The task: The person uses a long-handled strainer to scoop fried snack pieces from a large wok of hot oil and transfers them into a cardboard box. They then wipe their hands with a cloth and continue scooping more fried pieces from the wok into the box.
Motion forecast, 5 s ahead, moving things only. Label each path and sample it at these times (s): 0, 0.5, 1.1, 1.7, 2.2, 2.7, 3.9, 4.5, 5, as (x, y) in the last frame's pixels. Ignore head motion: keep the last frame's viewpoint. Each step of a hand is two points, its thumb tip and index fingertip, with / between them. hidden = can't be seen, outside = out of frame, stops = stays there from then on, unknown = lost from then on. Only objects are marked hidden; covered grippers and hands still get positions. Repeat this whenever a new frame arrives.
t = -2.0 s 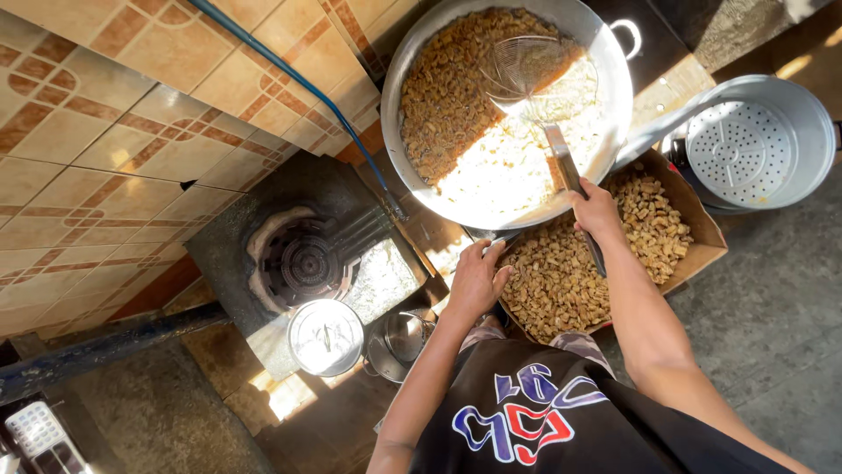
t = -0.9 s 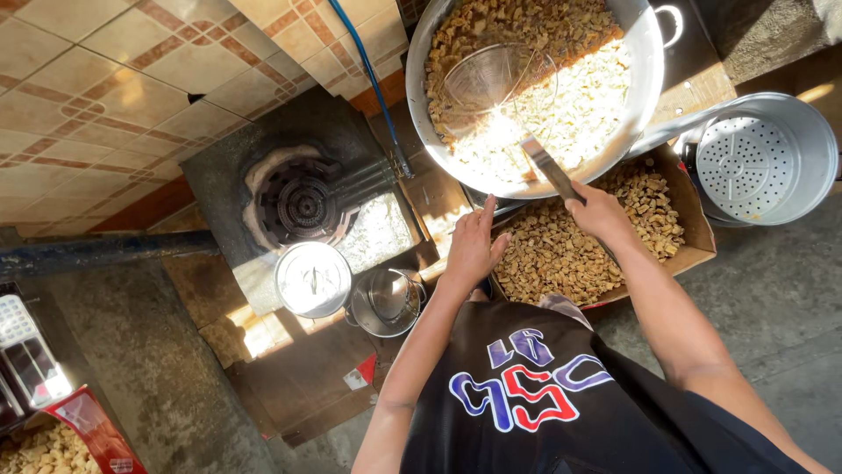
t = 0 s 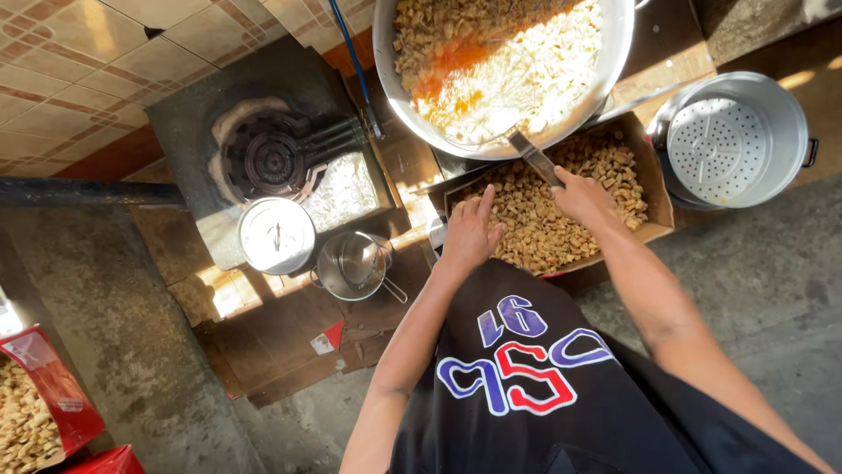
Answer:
long-handled wire strainer: (513, 137) (544, 141) (547, 142) (537, 102) (512, 99) (499, 112) (511, 144) (543, 141) (539, 139)
left hand: (505, 229)/(490, 187) (508, 234)/(499, 194) (504, 228)/(505, 188) (493, 228)/(496, 192) (490, 226)/(490, 190) (489, 224)/(485, 192) (506, 229)/(501, 194) (511, 228)/(506, 195) (508, 234)/(508, 202)
right hand: (567, 192)/(568, 167) (581, 204)/(587, 183) (563, 208)/(574, 192) (548, 171)/(558, 158) (528, 161)/(537, 147) (527, 173)/(536, 155) (554, 202)/(559, 179) (570, 210)/(577, 189) (554, 207)/(565, 191)

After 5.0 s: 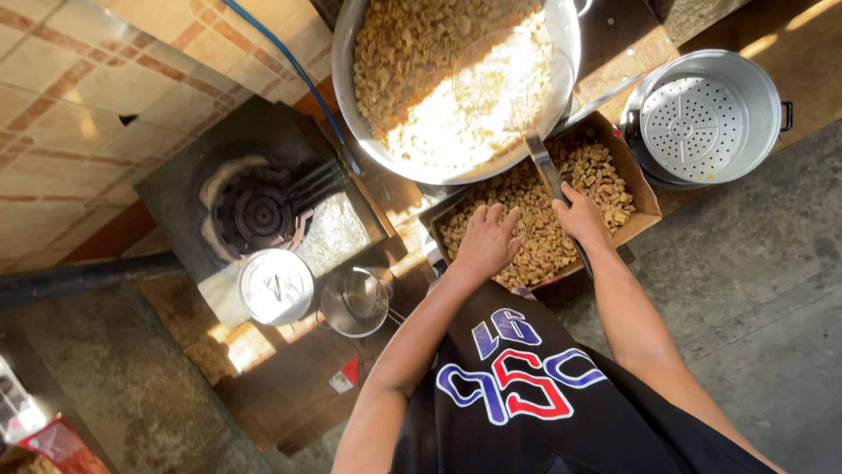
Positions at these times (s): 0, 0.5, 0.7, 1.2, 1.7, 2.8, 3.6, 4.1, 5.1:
long-handled wire strainer: (533, 140) (536, 113) (515, 93) (500, 112) (486, 132) (490, 141) (519, 129) (501, 105) (437, 89)
left hand: (520, 242)/(514, 209) (507, 239)/(500, 206) (502, 241)/(496, 210) (496, 233)/(487, 202) (491, 222)/(479, 191) (495, 224)/(483, 191) (509, 224)/(504, 191) (480, 207)/(475, 174) (448, 203)/(440, 176)
right hand: (561, 204)/(569, 186) (553, 174)/(559, 158) (544, 157)/(553, 141) (525, 167)/(532, 149) (525, 191)/(529, 171) (545, 188)/(543, 164) (550, 183)/(558, 163) (517, 168)/(525, 151) (471, 149)/(477, 133)

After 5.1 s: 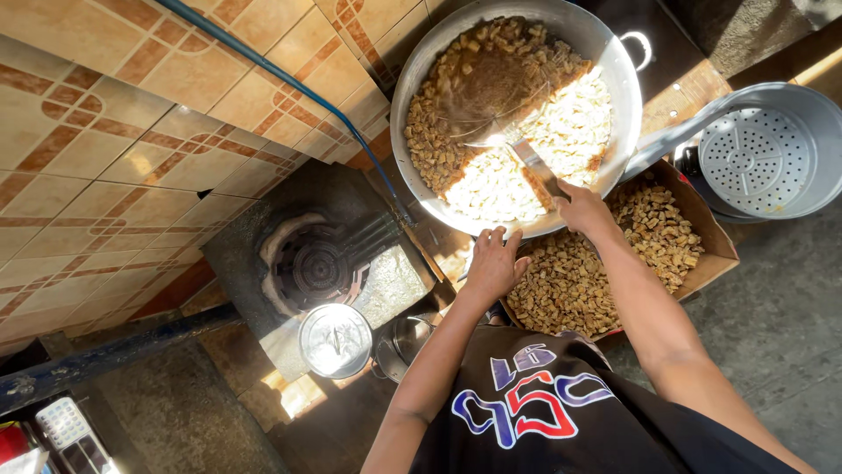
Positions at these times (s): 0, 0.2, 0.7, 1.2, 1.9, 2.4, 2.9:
long-handled wire strainer: (516, 142) (504, 155) (519, 168) (556, 175) (637, 179) (681, 170) (656, 142)
left hand: (528, 259)/(518, 230) (526, 258)/(516, 227) (539, 268)/(526, 236) (588, 272)/(568, 240) (664, 278)/(638, 251) (764, 269)/(722, 247) (774, 270)/(731, 250)
right hand: (552, 204)/(556, 185) (551, 206)/(553, 185) (574, 217)/(572, 196) (613, 209)/(605, 181) (708, 203)/(688, 176) (763, 178)/(736, 156) (736, 162)/(716, 139)

